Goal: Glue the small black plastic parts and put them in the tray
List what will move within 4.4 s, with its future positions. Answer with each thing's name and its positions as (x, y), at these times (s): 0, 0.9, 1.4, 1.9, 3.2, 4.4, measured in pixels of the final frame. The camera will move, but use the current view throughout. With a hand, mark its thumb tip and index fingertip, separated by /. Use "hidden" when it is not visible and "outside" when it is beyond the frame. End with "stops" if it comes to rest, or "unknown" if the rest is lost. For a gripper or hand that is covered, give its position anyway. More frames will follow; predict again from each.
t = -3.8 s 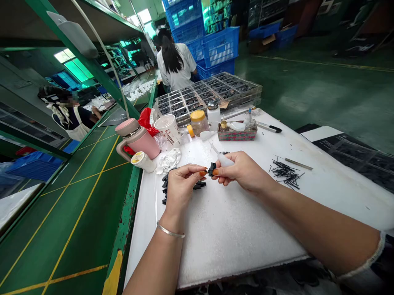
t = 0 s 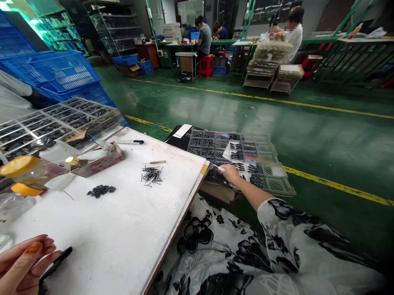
white glue bottle with needle tip: (220, 169) (224, 164) (186, 130) (136, 169) hidden (34, 211)
small black plastic part: hidden hidden hidden (55, 254) outside outside
right hand: (219, 173)/(220, 170) (222, 164)/(224, 164) (174, 138)/(176, 133) (130, 180)/(134, 180) (152, 183)/(145, 187) outside/(13, 236)

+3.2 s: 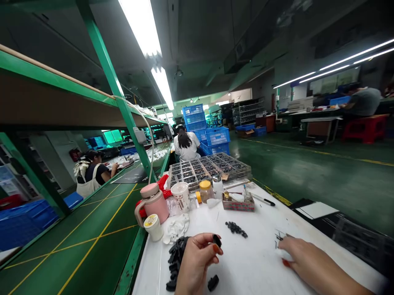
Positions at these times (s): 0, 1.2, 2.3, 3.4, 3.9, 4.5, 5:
white glue bottle with needle tip: hidden (238, 223) (235, 245) (243, 216) (236, 217) (240, 221) (240, 223)
small black plastic part: (217, 241) (210, 233) (219, 242) (214, 234) (212, 234) (214, 237) (214, 239)
left hand: (222, 243)/(221, 239) (211, 235)/(208, 233) (220, 246)/(213, 242) (215, 238)/(211, 236) (214, 238)/(209, 237) (218, 241)/(212, 241) (219, 243)/(213, 242)
right hand: (292, 261)/(280, 259) (225, 227)/(225, 229) (226, 247)/(226, 245) (238, 214)/(232, 209) (234, 218)/(230, 208) (232, 223)/(233, 221) (232, 225)/(233, 224)

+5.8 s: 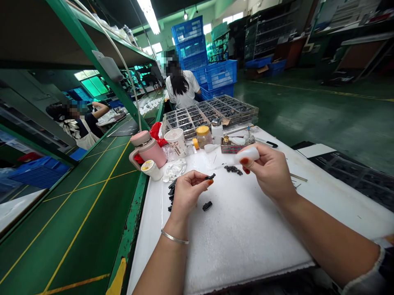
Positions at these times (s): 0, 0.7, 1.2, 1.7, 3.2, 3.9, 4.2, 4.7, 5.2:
white glue bottle with needle tip: (247, 156) (230, 179) (256, 154) (264, 150) (256, 153) (257, 152) (250, 159) (241, 174) (237, 177)
small black plastic part: (211, 177) (217, 183) (242, 152) (249, 148) (238, 155) (238, 154) (233, 163) (224, 182) (221, 186)
left hand: (213, 180)/(208, 179) (218, 187)/(214, 181) (211, 176)/(208, 172) (236, 170)/(235, 170) (220, 174)/(223, 175) (226, 178)/(231, 180) (222, 172)/(219, 174) (215, 179)/(212, 177) (215, 181)/(212, 180)
right hand: (239, 156)/(239, 157) (217, 177)/(218, 181) (242, 154)/(244, 150) (252, 144)/(252, 146) (238, 152)/(241, 160) (240, 151)/(243, 158) (233, 162)/(238, 170) (223, 182)/(229, 187) (221, 186)/(229, 192)

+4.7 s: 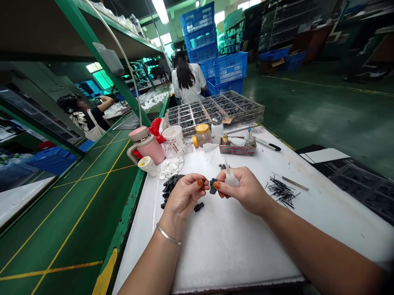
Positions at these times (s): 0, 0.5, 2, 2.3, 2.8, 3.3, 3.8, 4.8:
white glue bottle with needle tip: (231, 179) (227, 182) (228, 200) (226, 203) (226, 205) (230, 184) (229, 186) (228, 192)
small black plastic part: (213, 186) (210, 189) (208, 191) (208, 192) (207, 193) (211, 194) (217, 196) (215, 201)
left hand: (205, 181)/(203, 178) (205, 183)/(203, 182) (201, 187)/(195, 187) (203, 188)/(198, 189) (205, 190)/(202, 190) (204, 189)/(202, 191) (206, 190)/(203, 193) (205, 194)/(205, 201)
right hand: (212, 186)/(218, 191) (210, 190)/(218, 197) (216, 196)/(216, 199) (217, 199)/(215, 202) (217, 198)/(213, 200) (214, 194)/(220, 200) (218, 191)/(223, 196) (215, 197)/(221, 201)

